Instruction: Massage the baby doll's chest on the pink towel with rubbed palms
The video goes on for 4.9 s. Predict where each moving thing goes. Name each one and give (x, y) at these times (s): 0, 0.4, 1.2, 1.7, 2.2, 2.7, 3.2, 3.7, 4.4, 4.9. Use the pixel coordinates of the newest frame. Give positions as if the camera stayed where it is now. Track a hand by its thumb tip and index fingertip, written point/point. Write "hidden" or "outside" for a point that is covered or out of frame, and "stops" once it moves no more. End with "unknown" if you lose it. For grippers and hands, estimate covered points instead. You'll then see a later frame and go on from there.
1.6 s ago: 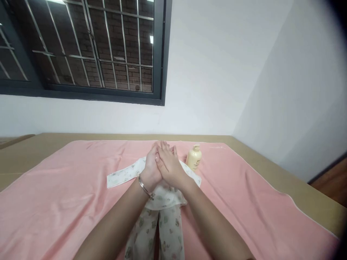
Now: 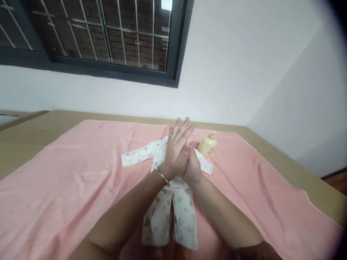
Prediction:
baby doll in white patterned pajamas: (175, 186) (172, 178) (171, 176) (171, 176) (170, 176) (169, 177) (170, 175) stops
left hand: (191, 141)/(198, 123) (170, 139)/(173, 132) (162, 144)/(164, 139) (161, 145)/(164, 140) (161, 145)/(164, 142) (159, 145)/(163, 141) (160, 145)/(163, 142) (169, 152)/(171, 149) (167, 146)/(167, 148) (170, 141)/(164, 138)
right hand: (192, 140)/(176, 127) (176, 146)/(172, 137) (171, 150)/(169, 141) (165, 152)/(170, 140) (166, 152)/(171, 139) (166, 157)/(166, 144) (172, 149)/(172, 140) (180, 150)/(175, 149) (181, 148)/(176, 146) (181, 142)/(183, 139)

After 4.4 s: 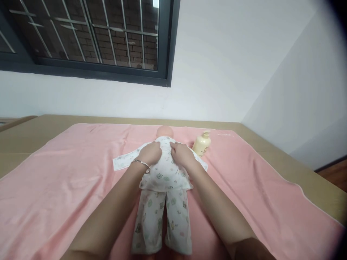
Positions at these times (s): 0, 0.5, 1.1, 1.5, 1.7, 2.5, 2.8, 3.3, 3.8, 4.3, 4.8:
left hand: (159, 148)/(160, 149) (163, 143)/(157, 139) (164, 149)/(165, 152) (165, 144)/(159, 138) (166, 144)/(159, 138) (164, 143)/(159, 138) (162, 146)/(164, 139) (165, 148)/(167, 147) (163, 147)/(162, 140) (164, 143)/(164, 139) (161, 151)/(164, 146)
right hand: (174, 148)/(170, 147) (174, 142)/(177, 139) (167, 150)/(163, 149) (169, 145)/(171, 139) (169, 145)/(171, 139) (169, 145)/(171, 139) (166, 149)/(166, 139) (167, 151)/(160, 142) (167, 148)/(168, 140) (170, 146)/(166, 140) (169, 152)/(166, 144)

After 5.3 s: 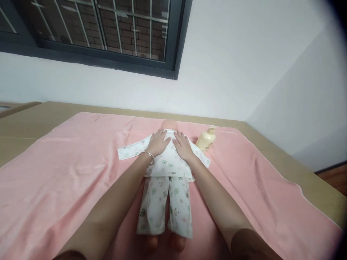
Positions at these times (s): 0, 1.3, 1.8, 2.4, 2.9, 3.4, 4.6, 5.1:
left hand: (170, 137)/(167, 131) (171, 137)/(165, 131) (171, 138)/(164, 132) (170, 141)/(166, 134) (167, 136)/(162, 135) (167, 144)/(170, 141) (168, 149)/(170, 137) (171, 141)/(175, 137)
right hand: (173, 138)/(174, 132) (173, 139)/(174, 133) (174, 140)/(175, 133) (174, 141)/(171, 137) (173, 139)/(176, 134) (166, 147)/(162, 136) (170, 145)/(170, 135) (172, 142)/(171, 134)

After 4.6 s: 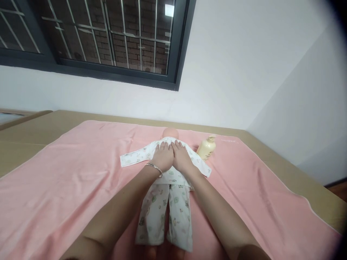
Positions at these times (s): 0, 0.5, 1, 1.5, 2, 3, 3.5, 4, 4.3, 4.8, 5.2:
left hand: (169, 157)/(172, 145) (173, 149)/(177, 146) (168, 144)/(168, 142) (168, 144)/(165, 141) (168, 144)/(165, 141) (168, 150)/(168, 149) (166, 144)/(162, 143) (172, 146)/(167, 141) (170, 148)/(164, 141) (169, 145)/(166, 140) (170, 145)/(166, 140)
right hand: (171, 153)/(171, 143) (173, 150)/(173, 142) (172, 148)/(172, 142) (173, 147)/(174, 141) (173, 147)/(174, 142) (170, 150)/(170, 149) (173, 146)/(177, 142) (174, 147)/(176, 141) (176, 146)/(177, 142) (173, 146)/(175, 141) (173, 146)/(177, 141)

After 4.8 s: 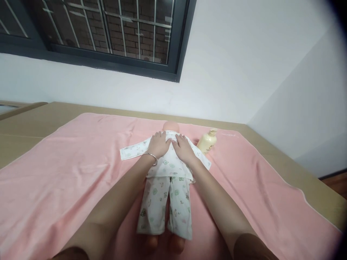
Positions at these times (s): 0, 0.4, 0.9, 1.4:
left hand: (169, 138)/(166, 133) (170, 138)/(166, 134) (166, 133)/(166, 132) (163, 128)/(165, 131)

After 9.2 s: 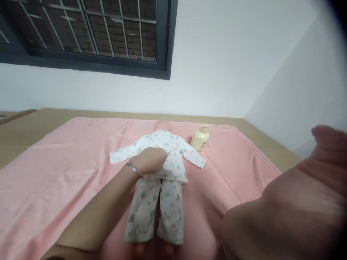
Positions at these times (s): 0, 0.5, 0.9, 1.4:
left hand: (156, 163)/(158, 169) (158, 164)/(158, 169) (167, 177)/(164, 181) (183, 122)/(192, 127)

